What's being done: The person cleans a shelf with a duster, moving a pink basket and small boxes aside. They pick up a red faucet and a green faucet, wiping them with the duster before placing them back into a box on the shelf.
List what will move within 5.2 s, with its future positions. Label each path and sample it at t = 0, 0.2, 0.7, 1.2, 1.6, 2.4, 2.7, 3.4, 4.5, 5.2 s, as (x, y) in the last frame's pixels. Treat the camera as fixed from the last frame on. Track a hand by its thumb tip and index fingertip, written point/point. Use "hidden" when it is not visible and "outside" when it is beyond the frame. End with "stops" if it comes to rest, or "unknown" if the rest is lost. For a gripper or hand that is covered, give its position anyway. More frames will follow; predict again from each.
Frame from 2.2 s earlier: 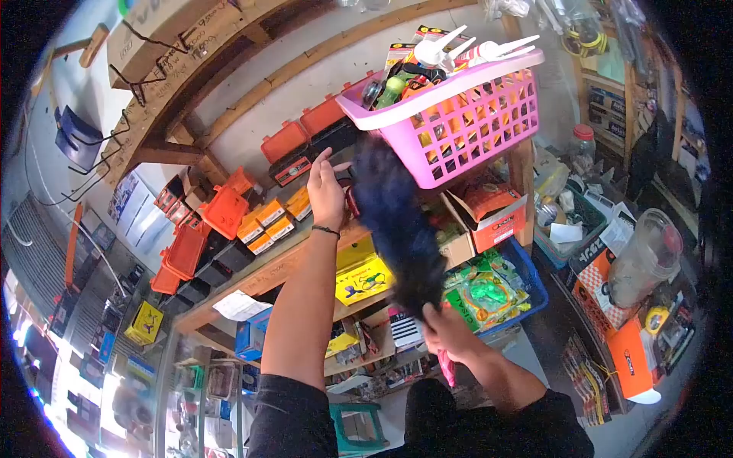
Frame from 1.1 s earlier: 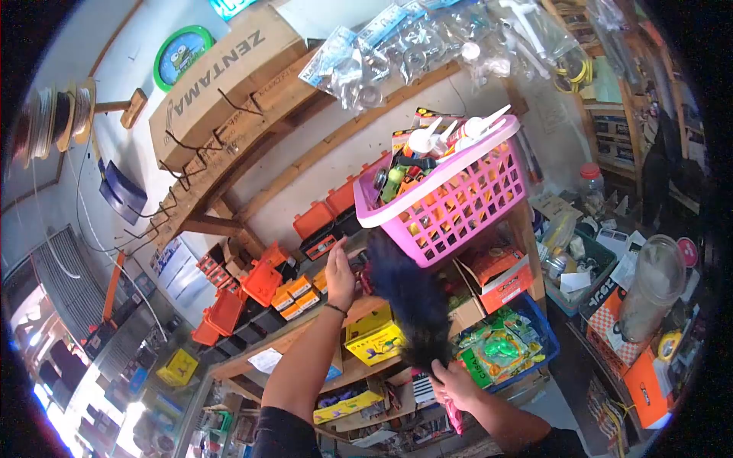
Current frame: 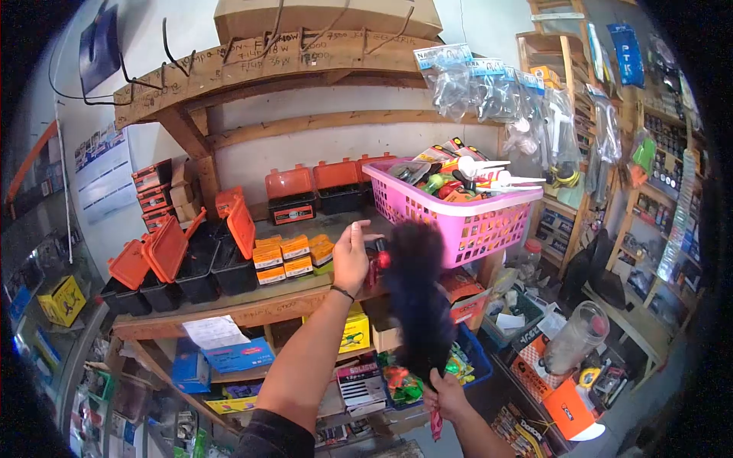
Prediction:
black feather duster with pink handle: (420, 309) (404, 311) (408, 309) (399, 307) (393, 312) (387, 313) (396, 308) (389, 314) (403, 307) (391, 315)

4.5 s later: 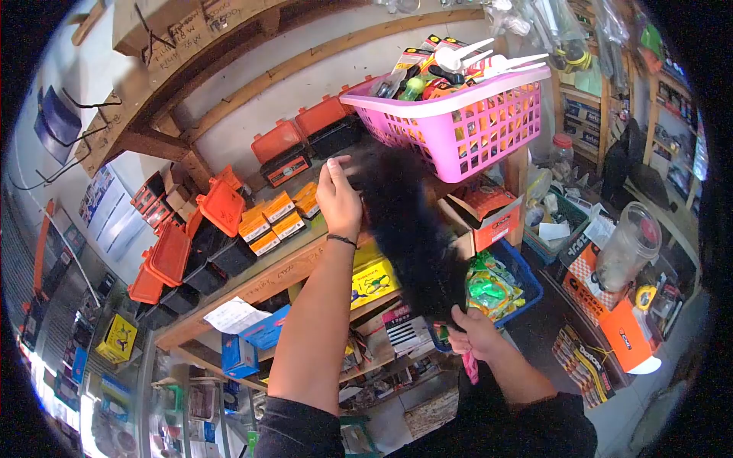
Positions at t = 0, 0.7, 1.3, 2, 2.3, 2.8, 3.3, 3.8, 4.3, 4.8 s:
black feather duster with pink handle: (415, 240) (403, 253) (399, 247) (414, 246) (405, 250) (420, 241) (426, 236) (408, 242) (401, 250) (397, 252)

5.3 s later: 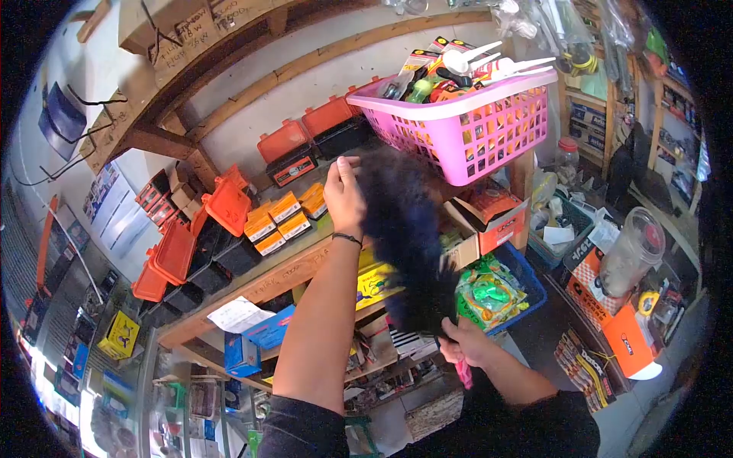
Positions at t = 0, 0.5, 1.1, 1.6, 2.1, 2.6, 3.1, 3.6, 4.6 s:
black feather duster with pink handle: (409, 247) (414, 249) (408, 244) (413, 244) (406, 250) (408, 248) (409, 244) (409, 243) (445, 311)
left hand: (343, 157)/(357, 161) (341, 158)/(358, 162) (342, 157)/(354, 161) (343, 159)/(356, 165) (343, 158)/(355, 163) (343, 158)/(354, 161) (341, 161)/(353, 159) (349, 160)/(357, 161) (356, 336)/(360, 332)
right hand: (444, 316)/(455, 340) (448, 315)/(456, 338) (449, 313)/(461, 337) (453, 307)/(464, 334) (452, 314)/(462, 335) (455, 308)/(467, 331) (452, 306)/(463, 329) (452, 302)/(466, 327) (475, 373)/(479, 378)

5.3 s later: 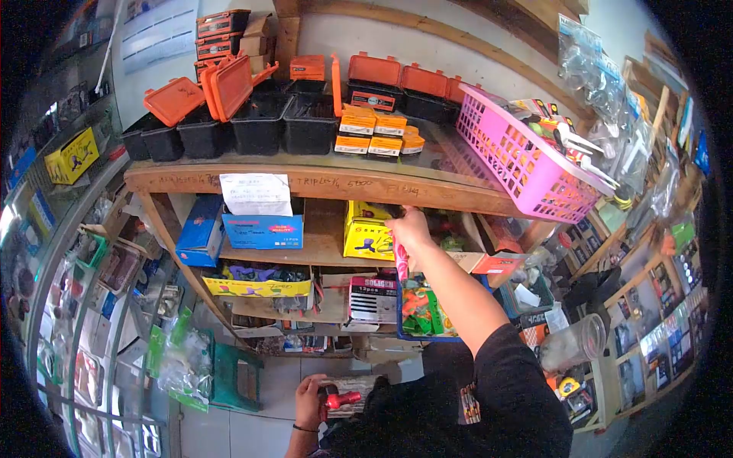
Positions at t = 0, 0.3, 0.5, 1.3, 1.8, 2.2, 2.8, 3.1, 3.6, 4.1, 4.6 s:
black feather duster with pink handle: (399, 246) (397, 239) (386, 241) (405, 233) stops
red plastic faucet: (336, 401) (346, 402) (371, 401) (507, 346) (491, 357) (490, 338) (499, 279) (467, 258) (453, 267) (445, 266) (436, 237)
left hand: (315, 378)/(323, 378) (332, 382)/(337, 384) (357, 381)/(363, 383) (481, 321)/(484, 319) (469, 284)/(469, 264) (448, 268)/(446, 267) (451, 296)/(451, 290) stops
right hand: (388, 220)/(393, 208) (385, 211)/(389, 206) (375, 207)/(379, 202) (506, 354)/(509, 322) (482, 370)/(484, 336) (482, 356)/(475, 322) (492, 294)/(490, 251) (463, 265)/(468, 232) (449, 274)/(443, 245) (443, 272)/(439, 259) (444, 233)/(446, 233)

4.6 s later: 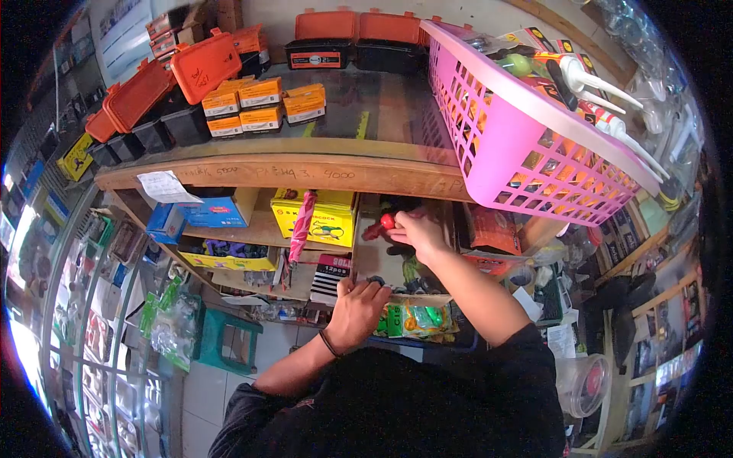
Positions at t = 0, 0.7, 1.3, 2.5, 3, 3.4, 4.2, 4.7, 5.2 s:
green plastic faucet with black handle: (518, 65) (518, 65) (518, 65) (518, 65) (518, 65) (518, 65) (520, 65) outside outside
open brown cardboard box: (401, 246) (397, 248) (404, 247) (404, 230) stops
left hand: (383, 301)/(385, 293) (380, 301)/(386, 292) (381, 290)/(389, 282) (286, 342)/(290, 337) (261, 275)/(273, 275) (356, 89)/(360, 123) (512, 70)/(496, 58) outside outside
right hand: (395, 218)/(402, 216) (390, 241)/(406, 233) (421, 293)/(427, 289) (405, 330)/(413, 323) (510, 269)/(517, 261) (645, 92)/(651, 73) (589, 90)/(587, 97) (582, 94)/(578, 91) (592, 100)/(587, 99)

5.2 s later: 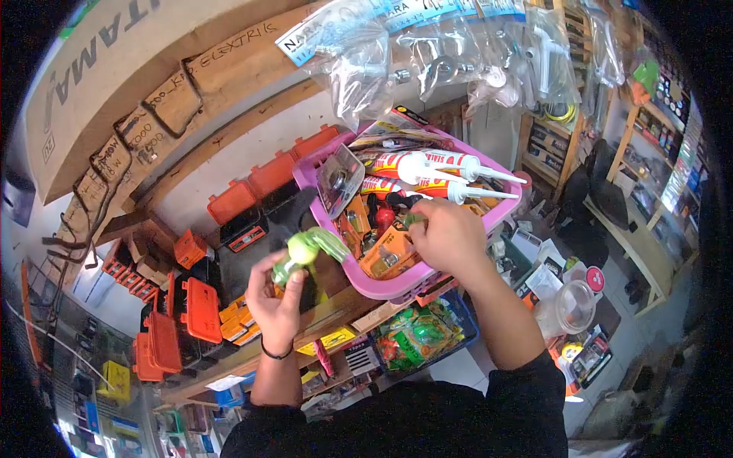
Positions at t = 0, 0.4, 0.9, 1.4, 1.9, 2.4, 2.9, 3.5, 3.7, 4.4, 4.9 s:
black feather duster with pink handle: (323, 357) (323, 357) (323, 357) (323, 357) (318, 367) (414, 397) (488, 345) (456, 375) (448, 387) (455, 378) (448, 385)
green plastic faucet with black handle: (302, 248) (318, 312) (339, 377) outside outside (380, 413) (405, 401) (407, 396) (409, 397) (413, 402) (407, 405)
left hand: (297, 270)/(281, 253) (314, 333)/(291, 316) (334, 402)/(313, 381) outside/(296, 457) outside (367, 416)/(369, 405) (389, 413)/(395, 399) (394, 402)/(402, 385) (394, 400)/(402, 386) (394, 403)/(405, 390) (386, 397)/(407, 383)
right hand: (422, 224)/(422, 215) (411, 278)/(412, 265) (362, 389)/(354, 381) (339, 366)/(344, 367) (344, 384)/(340, 387) (481, 439)/(471, 433) (478, 423)/(478, 417) (485, 420)/(488, 416) (485, 420)/(489, 418) (479, 424)/(483, 422) (480, 424)/(483, 421)

